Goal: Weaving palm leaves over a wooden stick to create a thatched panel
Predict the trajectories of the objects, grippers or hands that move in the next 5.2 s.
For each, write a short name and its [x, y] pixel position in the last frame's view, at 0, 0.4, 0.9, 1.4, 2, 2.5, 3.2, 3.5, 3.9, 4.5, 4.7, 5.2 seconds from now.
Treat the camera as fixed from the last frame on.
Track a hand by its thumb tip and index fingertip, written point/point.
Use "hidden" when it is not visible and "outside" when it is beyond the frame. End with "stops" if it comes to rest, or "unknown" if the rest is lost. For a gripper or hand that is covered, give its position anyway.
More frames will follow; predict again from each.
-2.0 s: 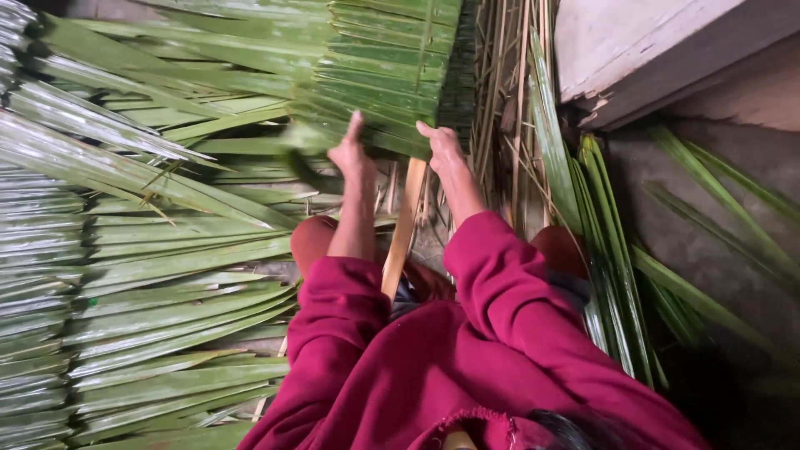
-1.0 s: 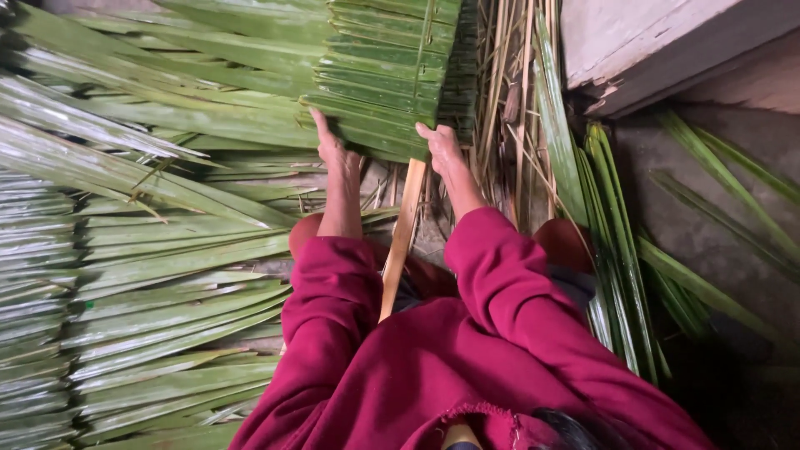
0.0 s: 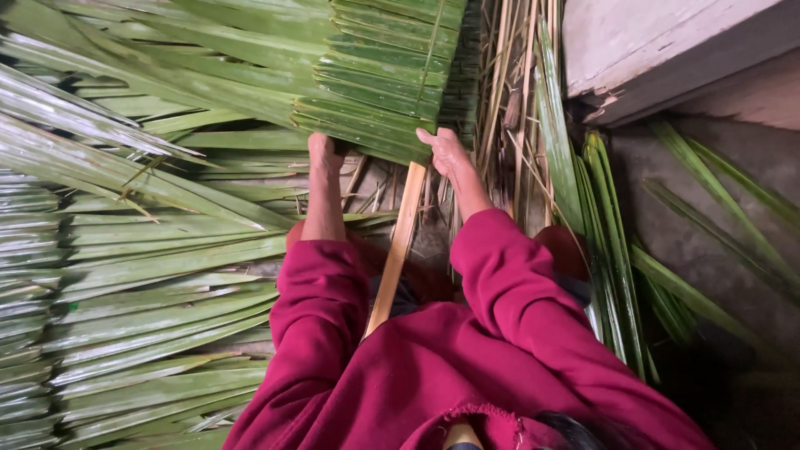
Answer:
woven palm leaf panel: [385, 69] [384, 69] [387, 71] [388, 54] [388, 54] [388, 54] [390, 55] [394, 52] [391, 53] [383, 61] stops
flat wooden stick: [401, 240] [403, 235] [400, 239] [404, 227] [404, 227] [404, 227] [404, 237] [405, 238] [404, 236] [405, 222] [406, 219] [407, 209]
folded green palm leaf: [368, 135] [366, 131] [367, 135] [366, 142] [367, 140] [366, 127] [368, 116] [371, 109] [367, 105] [359, 117] stops
left hand: [265, 104]/[310, 101] [258, 111]/[303, 101] [341, 97]/[331, 122] [326, 119]/[326, 144] [329, 121]/[335, 138] [335, 98]/[330, 115] [336, 88]/[332, 106] [334, 72]/[336, 88] [335, 65]/[334, 81] [414, 113]/[398, 126] [412, 106]/[393, 116] [405, 102]/[389, 117]
right hand: [413, 131]/[428, 136] [414, 129]/[425, 131] [412, 131]/[426, 133] [435, 123]/[440, 124] [440, 119]/[443, 119] [443, 117]/[446, 117] [445, 107]/[451, 110] [435, 103]/[440, 111] [433, 99]/[429, 99] [422, 103]/[447, 104] [419, 102]/[443, 102] [421, 105]/[432, 103]

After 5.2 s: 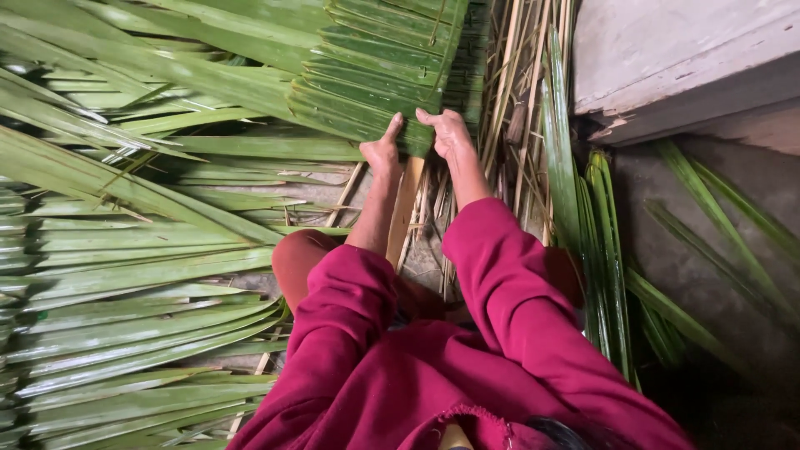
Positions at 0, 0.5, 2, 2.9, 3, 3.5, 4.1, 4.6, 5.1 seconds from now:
woven palm leaf panel: [381, 69] [384, 54] stops
thin green stitching strip: [437, 48] [437, 48] [476, 55] [451, 63] [451, 67] [441, 87] [431, 69] [420, 75] [414, 79]
left hand: [405, 110]/[388, 124] [397, 109]/[389, 123] [396, 100]/[390, 117] [397, 101]/[391, 117] [397, 101]/[391, 117] [397, 103]/[390, 117] [396, 98]/[390, 114] [397, 101]/[394, 116] [393, 93]/[388, 109]
right hand: [419, 113]/[429, 111] [435, 102]/[452, 87] [425, 83]/[431, 82] [418, 95]/[426, 75] [418, 96]/[425, 76] [415, 96]/[422, 84] [429, 94]/[431, 88] [438, 101]/[432, 96] [447, 135]/[448, 126]

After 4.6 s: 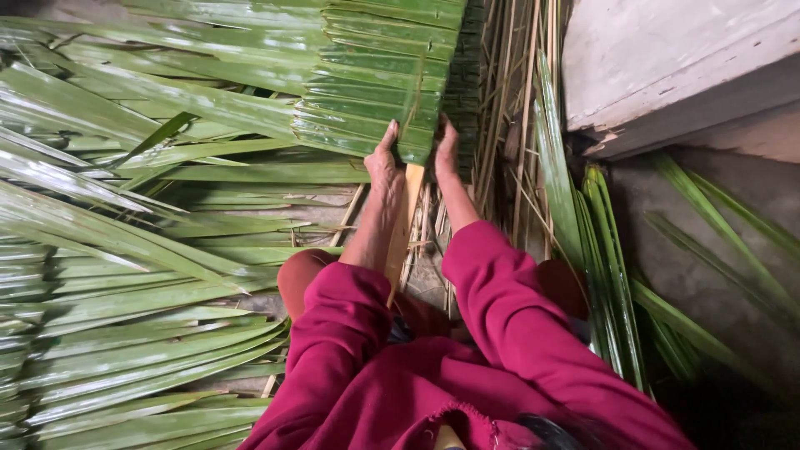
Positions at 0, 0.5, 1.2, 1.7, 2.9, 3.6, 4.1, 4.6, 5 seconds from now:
woven palm leaf panel: [381, 77] [379, 77] [378, 79] [380, 81] [375, 80] [372, 93] [372, 92] [373, 100] [374, 107]
flat wooden stick: [401, 231] [399, 228] [401, 227] [403, 228] [395, 225] [378, 278] [380, 277] [385, 279] [388, 277]
thin green stitching strip: [415, 94] [410, 98] [420, 105] [424, 106] [420, 114] [418, 121] [414, 125] [413, 137] [397, 171]
left hand: [394, 119]/[392, 133] [390, 111]/[386, 126] [392, 115]/[389, 128] [393, 120]/[387, 133] [388, 126]/[384, 139] [374, 181]/[363, 166] [380, 167]/[391, 126] [392, 160]/[395, 130] [392, 160]/[395, 128]
right hand: [433, 118]/[428, 114] [443, 150]/[444, 141] [431, 135]/[435, 128] [432, 134]/[438, 123] [394, 145]/[397, 142] [397, 151]/[399, 135] [395, 160]/[396, 143] [396, 167]/[394, 166] [384, 189]/[396, 198]

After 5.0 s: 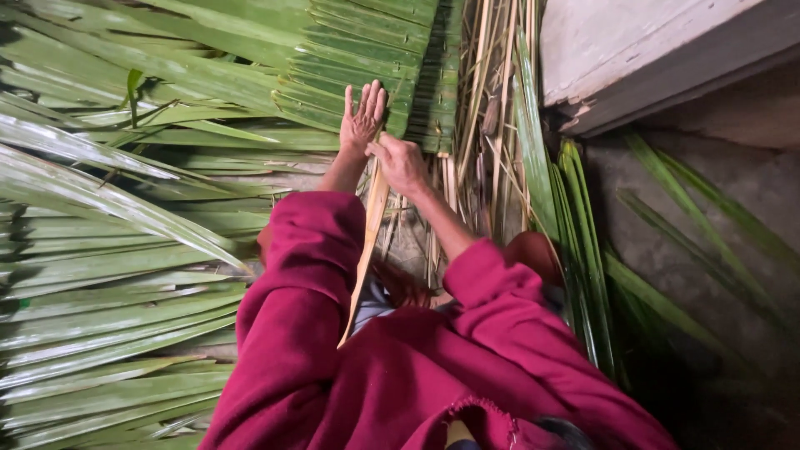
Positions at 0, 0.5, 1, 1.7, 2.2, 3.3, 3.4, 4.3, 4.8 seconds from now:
woven palm leaf panel: [360, 65] [360, 65] [367, 45] [361, 44] [362, 47] [365, 53] [365, 52] [367, 57] [365, 61]
flat wooden stick: [369, 244] [369, 223] [369, 231] [368, 232] [371, 232] [375, 241] stops
thin green stitching strip: [382, 129] [421, 93] [400, 63] [389, 83] [387, 84] [396, 85] [397, 84] [392, 77] [390, 75]
right hand: [369, 146]/[380, 158] [436, 76]/[442, 54] [411, 54]/[403, 47] [410, 101]/[406, 94] [381, 116]/[387, 116] [383, 126]/[394, 129] [384, 125]/[390, 124] [381, 126]/[388, 125] [379, 129]/[386, 126]

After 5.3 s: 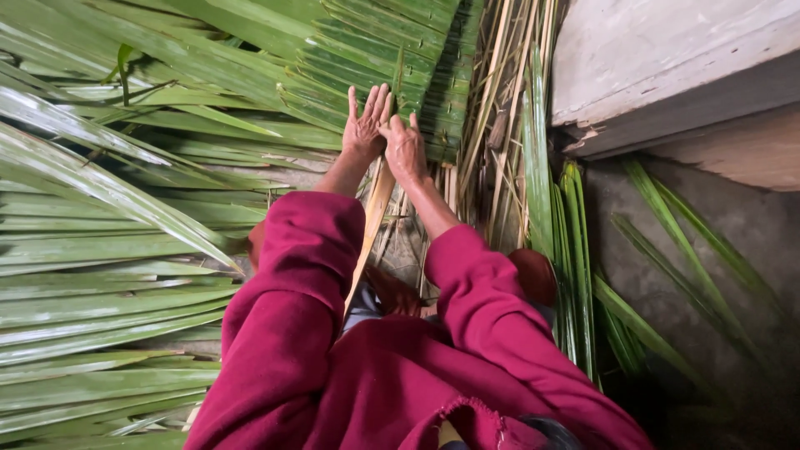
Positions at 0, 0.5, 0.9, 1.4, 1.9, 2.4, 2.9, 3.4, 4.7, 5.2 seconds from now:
woven palm leaf panel: [372, 63] [371, 65] [372, 65] [372, 67] [373, 71] [373, 72] [374, 75] [376, 75] [372, 114] [368, 131]
flat wooden stick: [369, 235] [371, 234] [363, 246] [362, 247] [366, 251] [368, 251] [369, 250] [369, 251] [362, 253] [373, 253]
thin green stitching strip: [399, 80] [398, 79] [398, 77] [399, 81] [396, 83] [391, 82] [397, 82] [398, 81] [386, 102] [386, 102]
left hand: [389, 128]/[390, 95] [388, 134]/[392, 96] [382, 137]/[390, 95] [382, 138]/[394, 97] [381, 144]/[397, 94] [388, 131]/[396, 93] [388, 130]/[394, 92] [389, 132]/[394, 92] [383, 211]/[369, 231] [383, 218]/[376, 234]
right hand: [385, 128]/[389, 131] [387, 136]/[389, 136] [385, 137]/[390, 138] [380, 136]/[389, 138] [384, 147]/[386, 147] [380, 152]/[383, 153] [381, 153]/[385, 154] [379, 156]/[384, 157] [433, 240]/[430, 236] [439, 249]/[441, 242]

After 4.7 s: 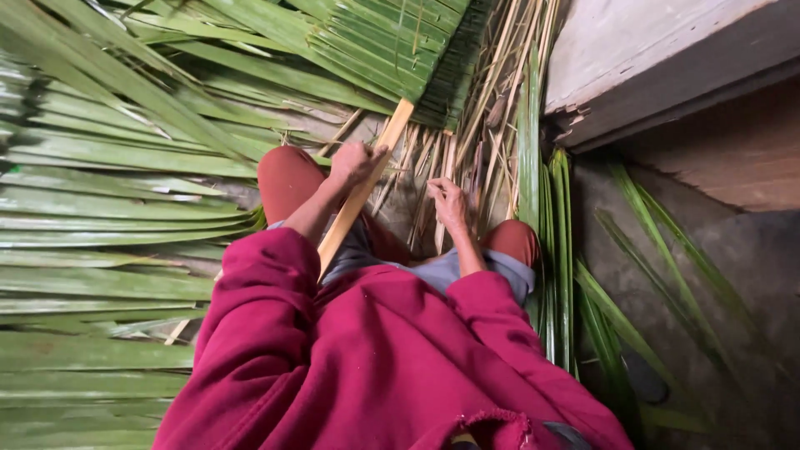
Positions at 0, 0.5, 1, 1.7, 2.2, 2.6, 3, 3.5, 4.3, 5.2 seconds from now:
woven palm leaf panel: [390, 42] [384, 59] [385, 51] stops
long green palm leaf: hidden hidden [549, 208] [553, 208] [551, 211] [551, 208] [545, 218] [554, 191] [451, 166] [459, 154]
left hand: [386, 149]/[369, 171] [385, 155]/[376, 174] [336, 140]/[346, 155] [346, 142]/[352, 155] [351, 143]/[357, 157] [350, 142]/[358, 155] [348, 142]/[355, 153] [349, 141]/[355, 154] [449, 159]/[443, 123] [444, 154]/[445, 145]
right hand: [431, 186]/[429, 183] [436, 195]/[438, 190] [529, 201]/[537, 197] [536, 225]/[547, 220] [531, 224]/[541, 220] [531, 224]/[540, 221] [548, 230]/[551, 230] [561, 197]/[565, 195] [440, 181]/[462, 166] [463, 154]/[471, 129]

